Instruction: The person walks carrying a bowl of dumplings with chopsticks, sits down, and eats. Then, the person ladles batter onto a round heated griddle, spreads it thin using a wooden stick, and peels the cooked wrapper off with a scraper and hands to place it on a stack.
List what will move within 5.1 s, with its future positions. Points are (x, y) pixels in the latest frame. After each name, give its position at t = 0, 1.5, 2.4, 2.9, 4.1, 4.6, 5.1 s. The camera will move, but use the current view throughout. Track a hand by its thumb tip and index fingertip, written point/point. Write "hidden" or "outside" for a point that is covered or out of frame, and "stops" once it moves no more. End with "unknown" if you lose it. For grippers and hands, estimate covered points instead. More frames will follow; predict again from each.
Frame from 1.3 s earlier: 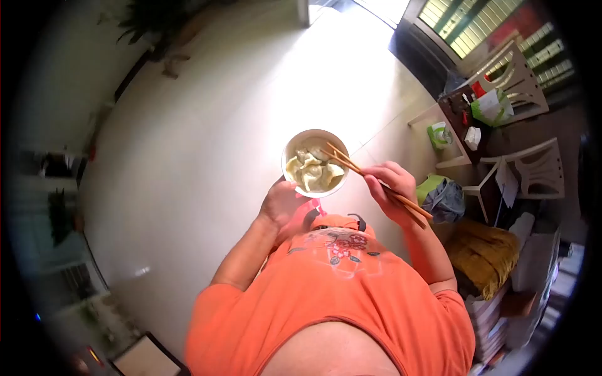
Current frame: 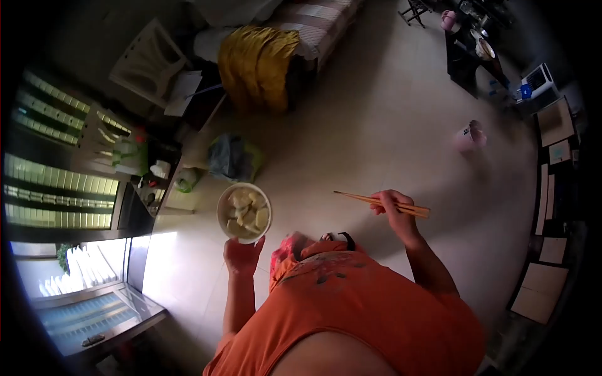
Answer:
orange and white bowl of dumplings: (245, 212) (347, 17) (334, 43) (324, 52) (317, 64) (314, 67) (311, 56)
pair of wooden chopsticks: (386, 203) (378, 25) (345, 35) (335, 51) (329, 61) (328, 64) (324, 56)
left hand: (232, 238)/(240, 222) (346, 10)/(341, 18) (329, 32)/(325, 38) (322, 48)/(317, 56) (315, 60)/(310, 66) (311, 64)/(307, 70) (310, 51)/(305, 59)
right hand: (382, 193)/(374, 197) (360, 25)/(357, 23) (349, 52)/(343, 52) (355, 60)/(355, 64) (336, 64)/(334, 63) (324, 47)/(322, 44) (370, 60)/(365, 65)

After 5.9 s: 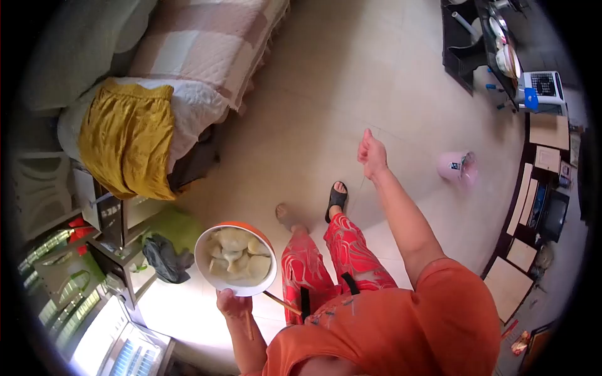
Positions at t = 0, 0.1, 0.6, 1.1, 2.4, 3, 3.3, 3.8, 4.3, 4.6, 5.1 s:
orange and white bowl of dumplings: (235, 258) (241, 266) (299, 315) (386, 322) (360, 339) (376, 348) (368, 359) (444, 359) (571, 220) hidden hidden
pair of wooden chopsticks: (266, 294) (273, 305) (327, 356) (387, 361) (362, 372) outside outside outside (537, 287) (580, 178) hidden
left hand: (229, 291)/(224, 257) (233, 301)/(226, 265) (284, 365)/(275, 317) outside/(357, 329) outside/(336, 344) outside/(351, 356) outside/(340, 367) outside/(419, 375) unknown
right hand: (370, 130)/(371, 150) (387, 130)/(387, 149) (476, 159)/(451, 160) (523, 179)/(493, 164) (486, 240)/(495, 222) (452, 251)/(450, 247) (433, 270)/(431, 265) (453, 269)/(450, 266) (481, 249)/(476, 248) (506, 213)/(501, 212) (530, 122)/(526, 124)

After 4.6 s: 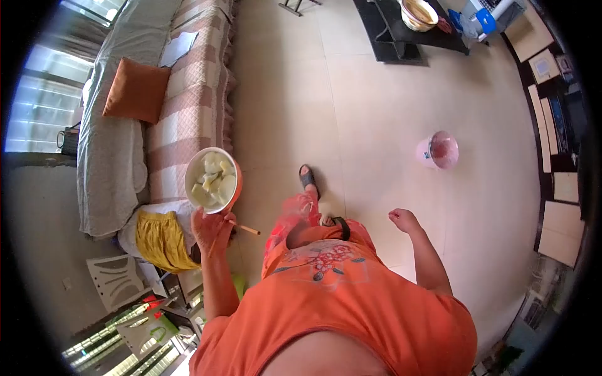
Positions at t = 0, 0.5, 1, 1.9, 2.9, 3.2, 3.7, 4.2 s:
orange and white bowl of dumplings: (214, 181) (244, 14) outside outside outside outside outside outside
pair of wooden chopsticks: (230, 225) (249, 38) outside outside outside outside outside outside
left hand: (200, 206)/(211, 194) (226, 21)/(237, 23) outside outside outside outside outside outside
right hand: (390, 216)/(391, 215) (383, 106)/(385, 109) outside outside outside outside outside outside

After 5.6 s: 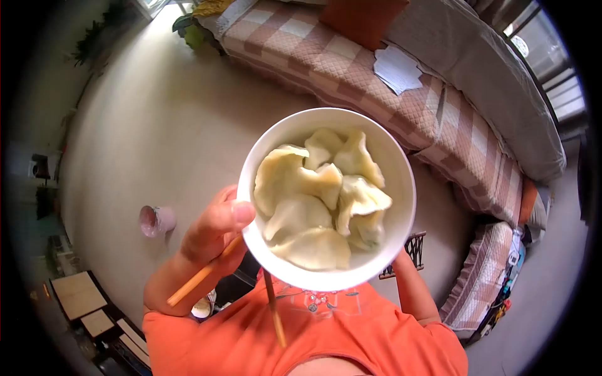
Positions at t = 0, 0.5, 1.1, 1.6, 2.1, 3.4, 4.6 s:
orange and white bowl of dumplings: (326, 199) (331, 279) (310, 301) (293, 317) (289, 256) (97, 182) (64, 97)
pair of wooden chopsticks: (267, 281) (180, 368) (190, 314) (201, 272) (270, 348) (103, 200) (65, 99)
white dumpling: (361, 199) (410, 278) (421, 287) (431, 295) (370, 228) hidden hidden
left hand: (246, 210)/(287, 181) (226, 327)/(292, 247) unknown
right hand: (373, 226)/(371, 216) (380, 225)/(379, 214) (382, 222)/(377, 211) (379, 223)/(375, 214) (384, 217)/(381, 210) (272, 139)/(277, 140) (149, 59)/(153, 60)

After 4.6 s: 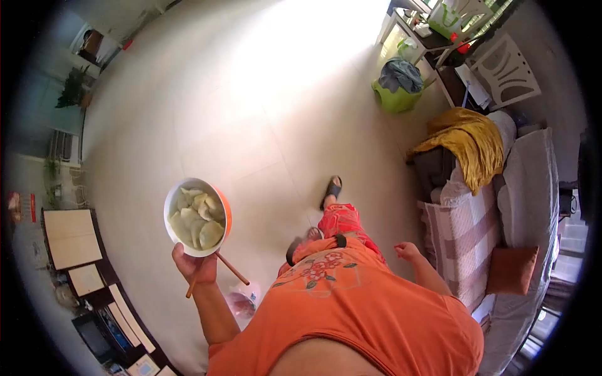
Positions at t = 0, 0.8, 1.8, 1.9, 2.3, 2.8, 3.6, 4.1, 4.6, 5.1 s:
orange and white bowl of dumplings: (198, 217) outside outside outside outside outside outside outside outside outside
pair of wooden chopsticks: (217, 257) (202, 3) outside outside outside outside outside outside outside outside
left hand: (176, 240)/(186, 223) outside outside outside outside outside outside outside outside outside
right hand: (395, 249)/(395, 249) (338, 43)/(339, 45) outside outside outside outside outside outside outside outside

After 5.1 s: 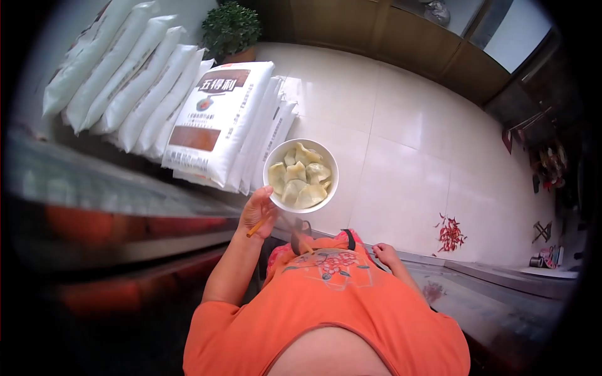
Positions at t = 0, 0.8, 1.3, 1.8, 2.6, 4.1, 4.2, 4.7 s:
orange and white bowl of dumplings: (301, 176) (347, 2) outside outside outside outside outside outside
pair of wooden chopsticks: (281, 219) (345, 11) outside outside outside outside outside outside
left hand: (268, 188)/(280, 177) outside/(336, 4) outside outside outside outside outside outside
right hand: (373, 247)/(372, 250) (410, 49)/(409, 52) outside outside outside unknown

